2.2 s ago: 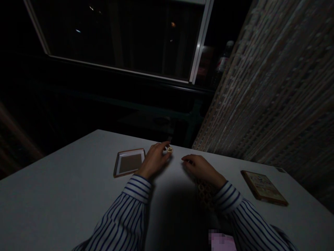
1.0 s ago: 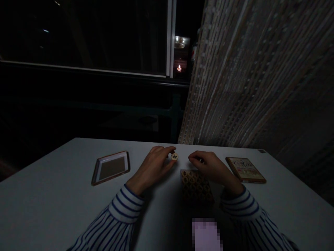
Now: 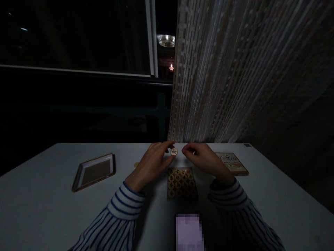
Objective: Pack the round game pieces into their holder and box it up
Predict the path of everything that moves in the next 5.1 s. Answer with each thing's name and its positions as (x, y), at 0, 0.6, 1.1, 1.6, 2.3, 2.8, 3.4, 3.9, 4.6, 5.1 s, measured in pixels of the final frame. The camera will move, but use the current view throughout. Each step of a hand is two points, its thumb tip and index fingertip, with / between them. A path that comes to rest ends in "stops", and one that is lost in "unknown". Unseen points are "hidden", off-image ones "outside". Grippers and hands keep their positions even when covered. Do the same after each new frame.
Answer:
round wooden game piece: (174, 151) (178, 154) (178, 155) (180, 156) (179, 157) (179, 156) (177, 154) (177, 153) (183, 160) (185, 166)
left hand: (174, 156)/(176, 143) (178, 160)/(178, 146) (178, 160)/(180, 146) (178, 154)/(177, 147) (177, 154)/(176, 149) (177, 155)/(177, 150) (176, 153)/(177, 151) (176, 153)/(178, 152) (167, 159)/(169, 155) (169, 165)/(172, 163)
right hand: (185, 152)/(181, 154) (182, 153)/(180, 152) (182, 155)/(179, 154) (184, 155)/(179, 155) (183, 156)/(179, 155) (183, 155)/(178, 154) (179, 158)/(176, 152) (179, 158)/(176, 151) (185, 163)/(182, 159) (188, 168)/(186, 167)

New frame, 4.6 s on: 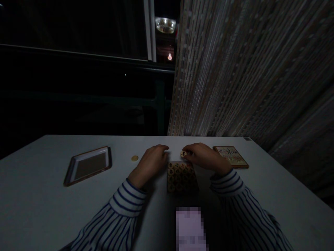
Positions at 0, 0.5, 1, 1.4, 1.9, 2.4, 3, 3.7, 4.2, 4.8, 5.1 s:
round wooden game piece: (184, 154) (185, 160) (185, 161) (184, 163) hidden hidden hidden hidden hidden hidden hidden
left hand: (166, 153)/(169, 148) (168, 159)/(171, 157) (168, 161)/(171, 161) (167, 161)/(170, 160) (167, 162)/(169, 160) (166, 161)/(169, 159) (167, 163)/(172, 160) (173, 166)/(176, 166) stops
right hand: (185, 157)/(182, 152) (188, 162)/(185, 161) (188, 164)/(185, 163) stops

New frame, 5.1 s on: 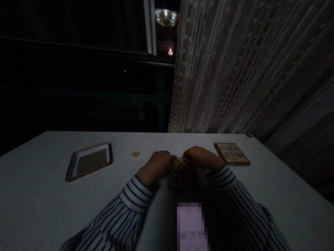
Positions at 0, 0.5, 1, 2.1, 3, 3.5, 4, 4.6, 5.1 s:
round wooden game piece: (136, 154) (136, 154) (136, 154) hidden (133, 157) (133, 157) (133, 155) (139, 151) (153, 148)
left hand: (174, 163)/(176, 162) (171, 150)/(172, 151) (172, 149)/(173, 150) (147, 147)/(146, 146) (136, 159)/(133, 149) (135, 158)/(134, 151) (134, 156)/(134, 149) (140, 154)/(138, 146) (155, 151)/(151, 142)
right hand: (188, 160)/(186, 161) (190, 149)/(188, 151) (190, 145)/(188, 146) (187, 140)/(184, 138) (152, 155)/(150, 154) (147, 154)/(146, 156) (149, 153)/(147, 151) (158, 148)/(155, 145) (170, 145)/(165, 141)

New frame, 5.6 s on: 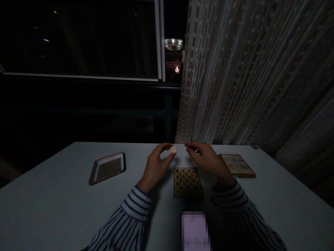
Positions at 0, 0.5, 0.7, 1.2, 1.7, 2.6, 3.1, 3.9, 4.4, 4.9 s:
round wooden game piece: (173, 150) (179, 150) (183, 152) (185, 152) (185, 153) (186, 156) (186, 156) (184, 152) (187, 153) (187, 156)
left hand: (174, 153)/(171, 145) (181, 153)/(181, 145) (185, 154)/(185, 148) (186, 153)/(188, 150) (184, 152)/(187, 152) (185, 153)/(186, 152) (186, 154)/(187, 153) (183, 152)/(184, 150) (185, 154)/(185, 151) (186, 153)/(187, 154)
right hand: (188, 149)/(183, 146) (190, 149)/(185, 146) (192, 150)/(187, 146) (194, 151)/(188, 147) (191, 153)/(185, 149) (189, 154)/(185, 154) (190, 154)/(185, 155) (189, 154)/(186, 151) (190, 153)/(186, 151) (191, 156)/(185, 155)

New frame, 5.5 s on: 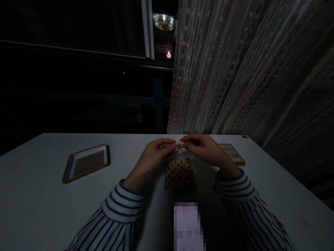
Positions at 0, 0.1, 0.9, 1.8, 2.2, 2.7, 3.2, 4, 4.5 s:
round wooden game piece: (179, 146) (179, 146) (181, 148) (180, 148) (180, 146) (180, 147) (182, 147) (188, 158) hidden
left hand: (179, 146)/(176, 143) (178, 146)/(175, 142) (180, 147)/(180, 144) (180, 148)/(180, 144) (179, 147)/(178, 143) (179, 147)/(179, 143) (172, 151)/(173, 146) (169, 161)/(171, 155) (168, 161)/(171, 158)
right hand: (184, 145)/(179, 143) (184, 145)/(179, 142) (186, 146)/(178, 146) (185, 146)/(179, 146) (181, 150)/(178, 143) (182, 152)/(178, 143) (184, 151)/(182, 145) (189, 159)/(188, 158) (190, 160)/(188, 160)

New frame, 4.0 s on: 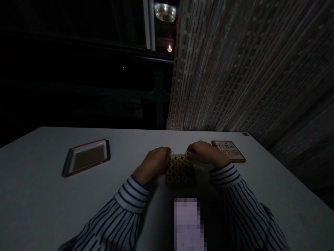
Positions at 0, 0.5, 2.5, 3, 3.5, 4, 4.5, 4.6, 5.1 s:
right hand: (189, 155)/(188, 155) (190, 157)/(188, 156) (192, 157)/(188, 157) (193, 157)/(188, 157) (193, 154)/(189, 152) (197, 161)/(193, 156) (194, 164)/(191, 161) stops

